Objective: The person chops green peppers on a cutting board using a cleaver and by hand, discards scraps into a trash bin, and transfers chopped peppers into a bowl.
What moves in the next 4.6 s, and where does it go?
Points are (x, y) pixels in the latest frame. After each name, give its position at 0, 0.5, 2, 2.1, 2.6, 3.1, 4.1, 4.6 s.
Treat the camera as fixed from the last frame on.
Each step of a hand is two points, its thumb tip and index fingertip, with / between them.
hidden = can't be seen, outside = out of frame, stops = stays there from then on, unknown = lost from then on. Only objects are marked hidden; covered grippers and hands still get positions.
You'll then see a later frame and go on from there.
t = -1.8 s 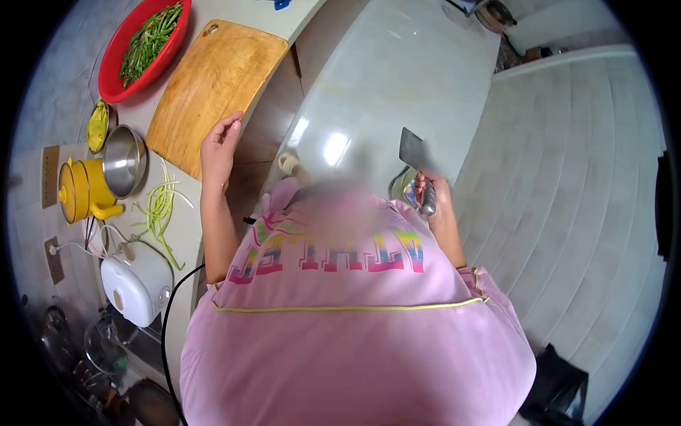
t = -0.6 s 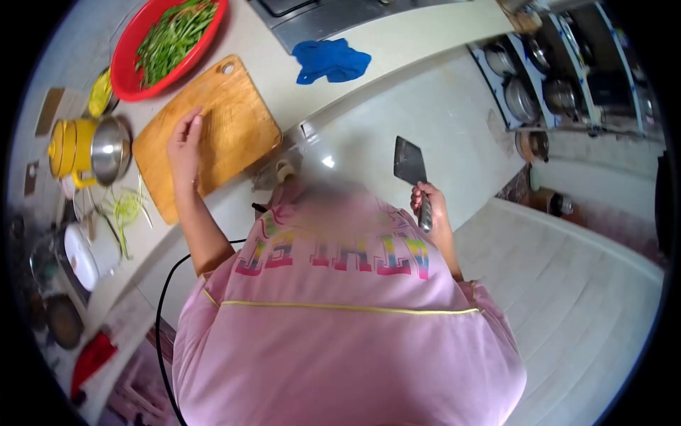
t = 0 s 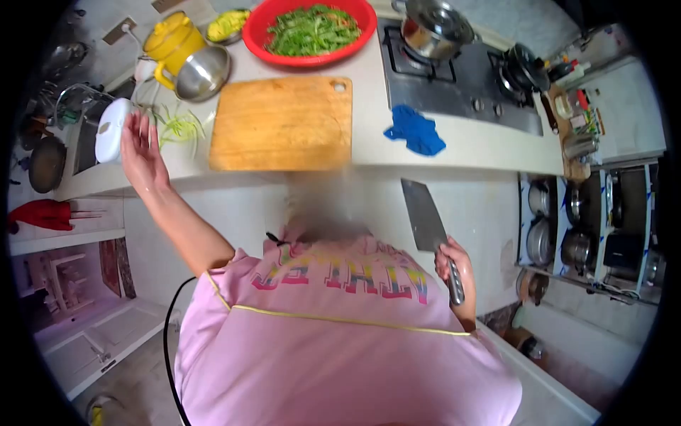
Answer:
steel cleaver: (427, 222) (307, 136) (302, 127) stops
bunch of green peppers: hidden hidden hidden hidden hidden (322, 7) outside (310, 13)
left hand: (122, 128)/(129, 113) (238, 112)/(242, 105) (262, 90)/(262, 83) (262, 90)/(262, 83) (263, 91)/(264, 85) (263, 92)/(264, 87) (263, 87)/(262, 81) (262, 94)/(263, 88)
right hand: (443, 242)/(442, 237) (317, 144)/(317, 136) (315, 23)/(318, 20) (314, 17)/(321, 10) (303, 26)/(304, 22) (317, 13)/(326, 7) (291, 0)/outside (306, 16)/(305, 10)

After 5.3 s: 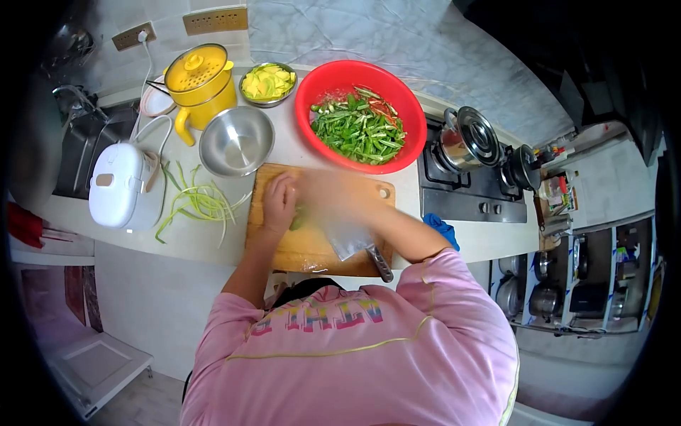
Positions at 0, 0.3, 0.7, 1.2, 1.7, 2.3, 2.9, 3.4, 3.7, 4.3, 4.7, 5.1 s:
left hand: (290, 189)/(291, 181) (296, 190)/(295, 180) (297, 188)/(295, 179) (299, 187)/(295, 179) (294, 183)/(291, 177) (301, 187)/(296, 180) (299, 185)/(296, 179) (299, 184)/(295, 178) (298, 184)/(295, 177) (286, 180)/(287, 170) (304, 191)/(302, 175) (302, 188)/(299, 172)
right hand: (311, 209)/(303, 190) (323, 106)/(325, 102) (323, 87)/(328, 83) (356, 88)/(356, 83) (371, 98)/(374, 94) (357, 93)/(364, 93) (356, 73)/(362, 67) (361, 107)/(358, 99) (369, 110)/(366, 105) (306, 194)/(304, 173) (356, 199)/(357, 189) (379, 158)/(380, 156)

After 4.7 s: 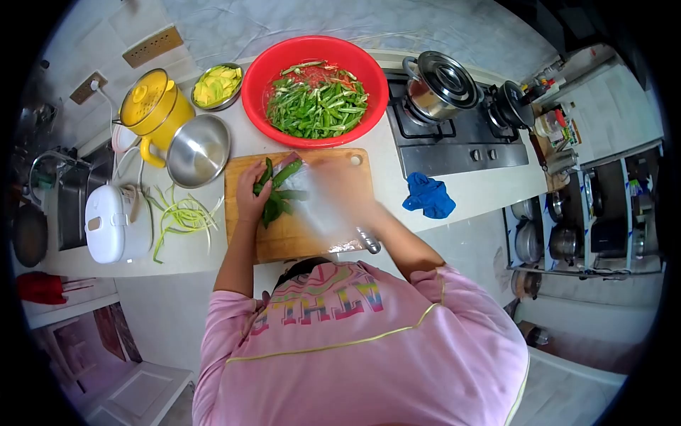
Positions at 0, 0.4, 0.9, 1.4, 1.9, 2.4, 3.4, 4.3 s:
steel cleaver: (330, 215) (330, 215) (330, 215) (330, 215) (339, 205) (373, 185) (355, 88) (327, 93)
pile of sliced green vegetables: (316, 102) (316, 102) (311, 100) (312, 99) (312, 99) (312, 99) (312, 99) (299, 101)
right hand: (321, 177)/(320, 167) (341, 128)/(343, 126) (323, 63)/(314, 66) (367, 94)/(367, 93) (381, 240)/(372, 222) (444, 243)/(434, 207) (397, 110)/(381, 86) (353, 118)/(341, 97)

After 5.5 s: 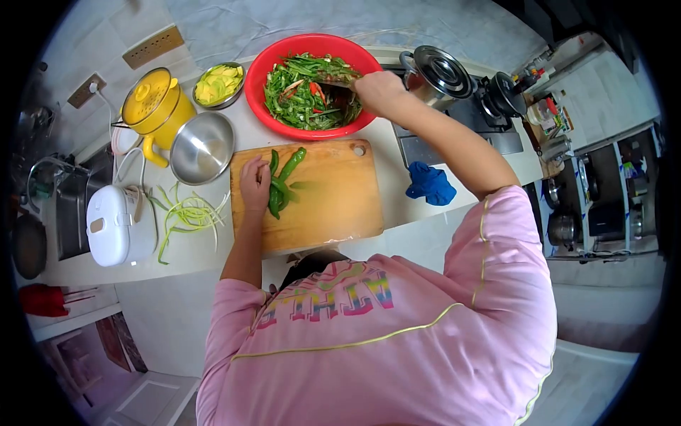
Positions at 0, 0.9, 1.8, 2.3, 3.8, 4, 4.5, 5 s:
steel cleaver: (336, 89) (355, 106) (366, 107) (369, 132) (373, 201) (372, 200) (343, 191) (329, 201)
green pepper: (304, 185) (304, 185) hidden hidden (318, 191) (334, 207) stops
left hand: (264, 166)/(264, 162) (267, 166)/(266, 162) (270, 168)/(269, 164) (270, 169)/(270, 166) (323, 196)/(325, 188) (336, 214)/(340, 205) (330, 218)/(337, 211) (332, 219)/(337, 210)
right hand: (367, 95)/(366, 96) (400, 104)/(384, 102) (411, 144)/(407, 117) (387, 177)/(386, 179) (383, 232)/(379, 231) (384, 237)/(382, 237) (381, 220)/(380, 212) (377, 222)/(368, 211)

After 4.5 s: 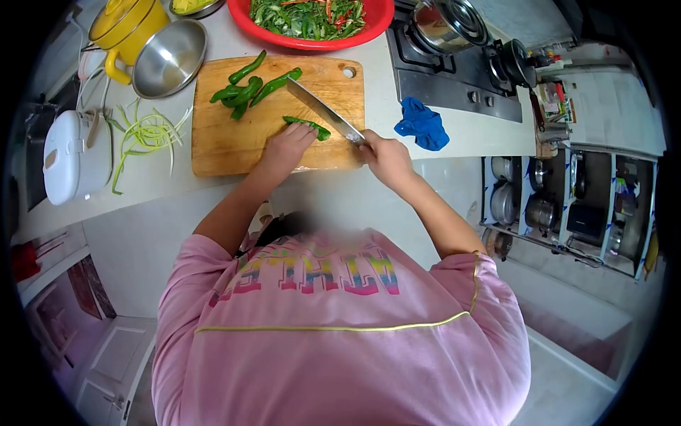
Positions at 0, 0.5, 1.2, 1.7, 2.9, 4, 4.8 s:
steel cleaver: (325, 111) (307, 120) (304, 118) (311, 123) (303, 117) (324, 101) (385, 120)
green pepper: (309, 128) (307, 127) (306, 127) (305, 129) (308, 132) (309, 130) (327, 108)
left hand: (305, 141)/(314, 133) (306, 142)/(314, 133) (305, 143)/(313, 136) (305, 145)/(314, 136) (300, 145)/(308, 136) (301, 146)/(309, 141) (278, 98)/(287, 82)
right hand: (365, 151)/(365, 141) (360, 152)/(351, 138) (354, 151)/(349, 142) (363, 155)/(363, 150) (342, 154)/(344, 150) (343, 147)/(344, 141) (384, 170)/(384, 165)

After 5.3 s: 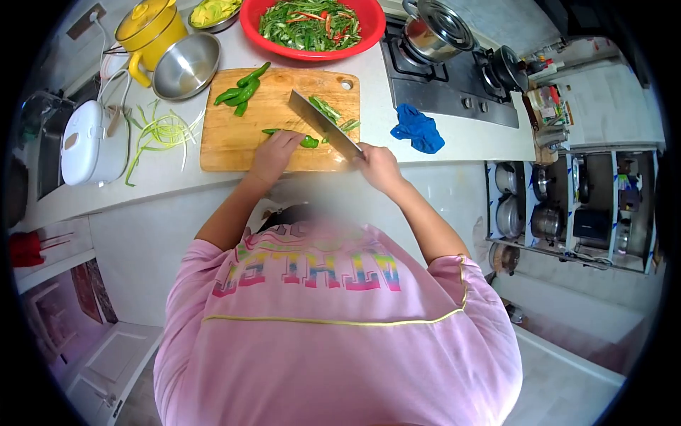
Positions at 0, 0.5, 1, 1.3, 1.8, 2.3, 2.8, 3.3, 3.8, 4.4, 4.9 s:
steel cleaver: (325, 126) (305, 121) (272, 129) (293, 118) (283, 127) (297, 130) (290, 115) (303, 128) (280, 124) (362, 96) (366, 115)
long green pepper: (293, 137) (292, 138) (289, 138) (286, 138) (286, 136) (287, 139) (288, 137) (281, 134) (293, 133) (323, 106) (315, 107)
left hand: (291, 149)/(302, 136) (294, 152)/(301, 143) (292, 151)/(298, 142) (292, 154)/(297, 145) (291, 151)/(297, 142) (290, 152)/(295, 146) (290, 150)/(296, 145) (292, 151)/(295, 145) (292, 149)/(296, 144) (315, 106)/(319, 102) (289, 108)/(290, 104)
right hand: (355, 158)/(356, 152) (344, 152)/(346, 148) (320, 148)/(316, 138) (336, 148)/(340, 144) (324, 148)/(326, 145) (343, 157)/(348, 157) (321, 147)/(322, 142) (337, 161)/(347, 165) (321, 153)/(326, 151) (373, 144)/(377, 143) (378, 158)/(380, 161)

